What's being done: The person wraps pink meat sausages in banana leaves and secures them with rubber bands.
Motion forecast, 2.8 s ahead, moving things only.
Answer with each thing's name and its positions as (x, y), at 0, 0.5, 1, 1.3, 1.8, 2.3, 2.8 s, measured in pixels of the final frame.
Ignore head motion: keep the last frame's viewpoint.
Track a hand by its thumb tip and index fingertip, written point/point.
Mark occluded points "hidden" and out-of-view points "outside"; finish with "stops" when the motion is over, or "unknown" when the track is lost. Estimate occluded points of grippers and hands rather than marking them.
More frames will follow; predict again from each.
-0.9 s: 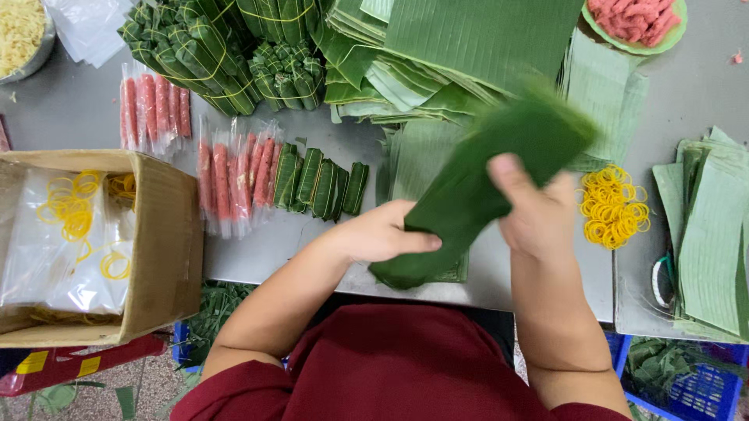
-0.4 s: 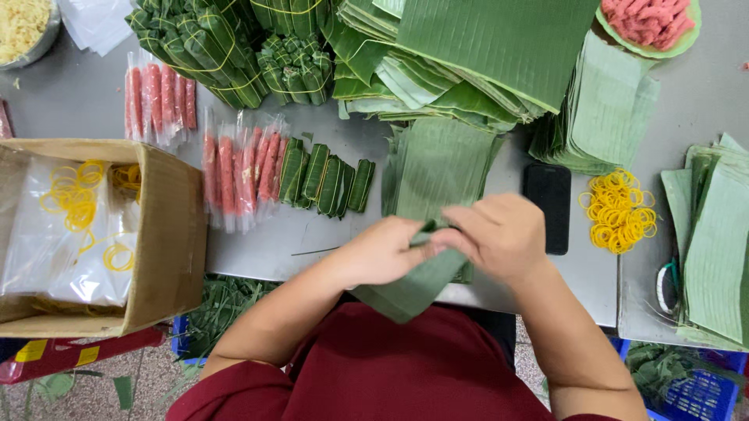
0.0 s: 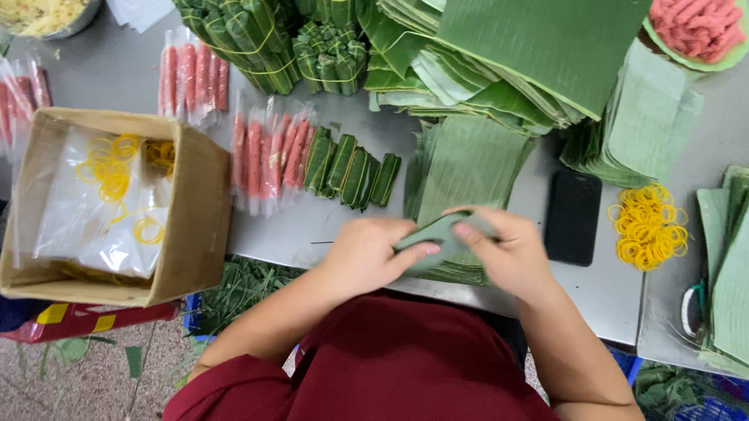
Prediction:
green banana leaf piece: (435, 241) (536, 144) (456, 178) (510, 157) (460, 195) stops
pink sausage in plastic wrap: hidden hidden hidden (259, 107) (438, 213) (447, 227) hidden
left hand: (427, 248)/(404, 247) (309, 269)/(283, 269) (245, 125)/(222, 107) (255, 119)/(250, 120) (420, 199)/(431, 206) (428, 223)/(418, 219) (439, 226)/(439, 213)
right hand: (467, 226)/(461, 212) (527, 169)/(528, 148) (449, 220)/(431, 200) (481, 206)/(468, 182) (478, 222)/(469, 234) (467, 231)/(478, 242) (460, 231)/(461, 216)

